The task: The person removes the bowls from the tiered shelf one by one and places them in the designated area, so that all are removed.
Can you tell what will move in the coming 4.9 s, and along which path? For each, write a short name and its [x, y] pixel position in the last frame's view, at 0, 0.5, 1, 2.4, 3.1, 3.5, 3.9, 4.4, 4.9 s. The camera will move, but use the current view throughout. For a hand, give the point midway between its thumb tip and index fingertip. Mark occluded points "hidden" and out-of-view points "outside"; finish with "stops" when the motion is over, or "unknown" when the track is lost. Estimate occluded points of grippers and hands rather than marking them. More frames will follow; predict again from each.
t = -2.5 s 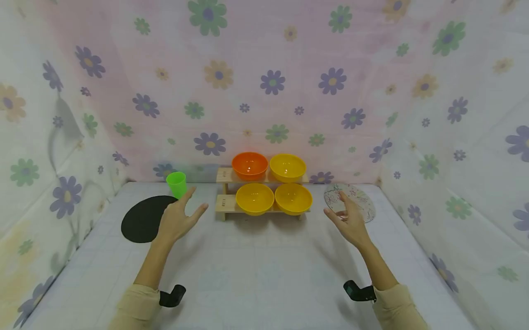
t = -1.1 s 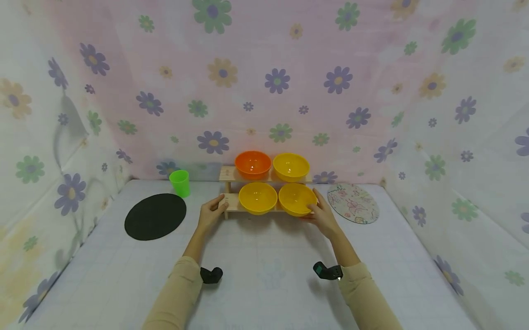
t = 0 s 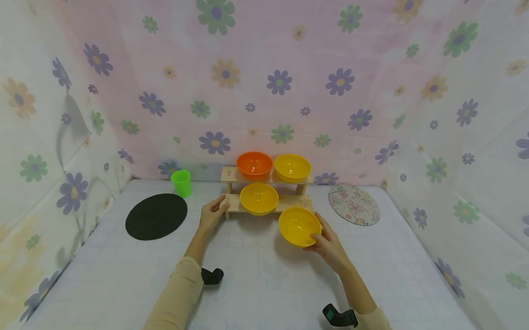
yellow plastic bowl: [299, 226] [282, 238] [263, 239] [241, 242] stops
right hand: [318, 224] [300, 234] [280, 234] [259, 237] [259, 235] [285, 218] [287, 205] [283, 199] [278, 198]

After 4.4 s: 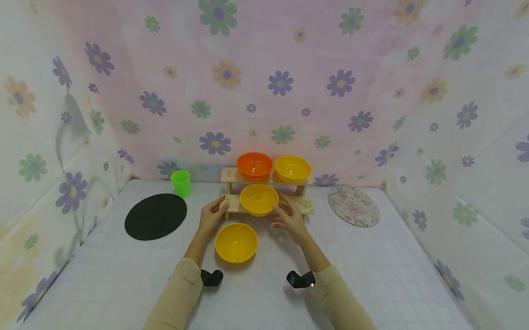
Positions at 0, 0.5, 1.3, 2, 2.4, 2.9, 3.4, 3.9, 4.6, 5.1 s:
yellow plastic bowl: [259, 200] [259, 199] [264, 206] [275, 218] [278, 227] [278, 237] [279, 241] [279, 243] stops
right hand: [283, 200] [278, 199] [283, 205] [294, 215] [297, 225] [297, 235] [298, 240] stops

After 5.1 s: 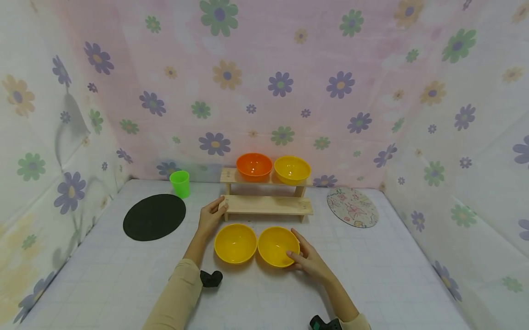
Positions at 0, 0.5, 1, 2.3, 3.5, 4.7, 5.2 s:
yellow plastic bowl: [292, 171] [292, 171] [292, 171] [292, 170] [298, 178] [308, 203] [314, 217]
right hand: [294, 242] [307, 219] [320, 191] [313, 169] [317, 177] [328, 202] [334, 217]

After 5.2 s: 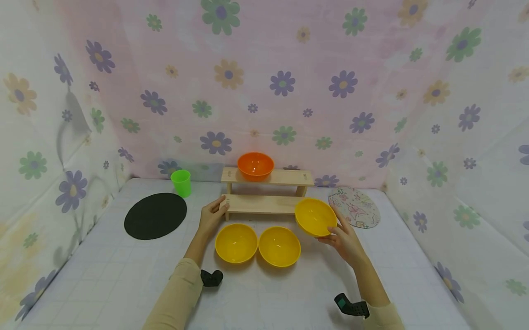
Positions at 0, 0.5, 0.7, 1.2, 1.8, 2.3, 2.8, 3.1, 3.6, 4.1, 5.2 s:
yellow plastic bowl: [316, 217] [320, 231] [321, 235] [320, 241] stops
right hand: [335, 218] [340, 231] [340, 236] [340, 241] [339, 244] [339, 242] [341, 220] [330, 202] [307, 186] [290, 178] [274, 165]

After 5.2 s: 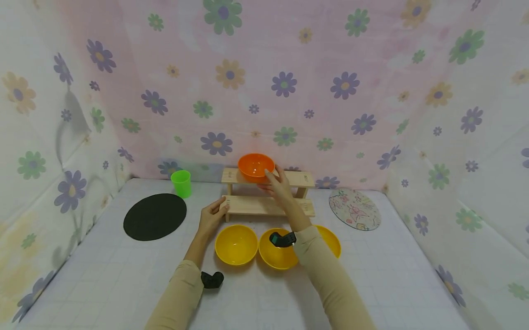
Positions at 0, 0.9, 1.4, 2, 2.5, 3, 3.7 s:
orange plastic bowl: [256, 168] [262, 182] [287, 196] [320, 213] [347, 227] [360, 240] [362, 247]
right hand: [275, 166] [283, 180] [307, 195] [341, 214] [368, 226] [381, 239] [382, 249]

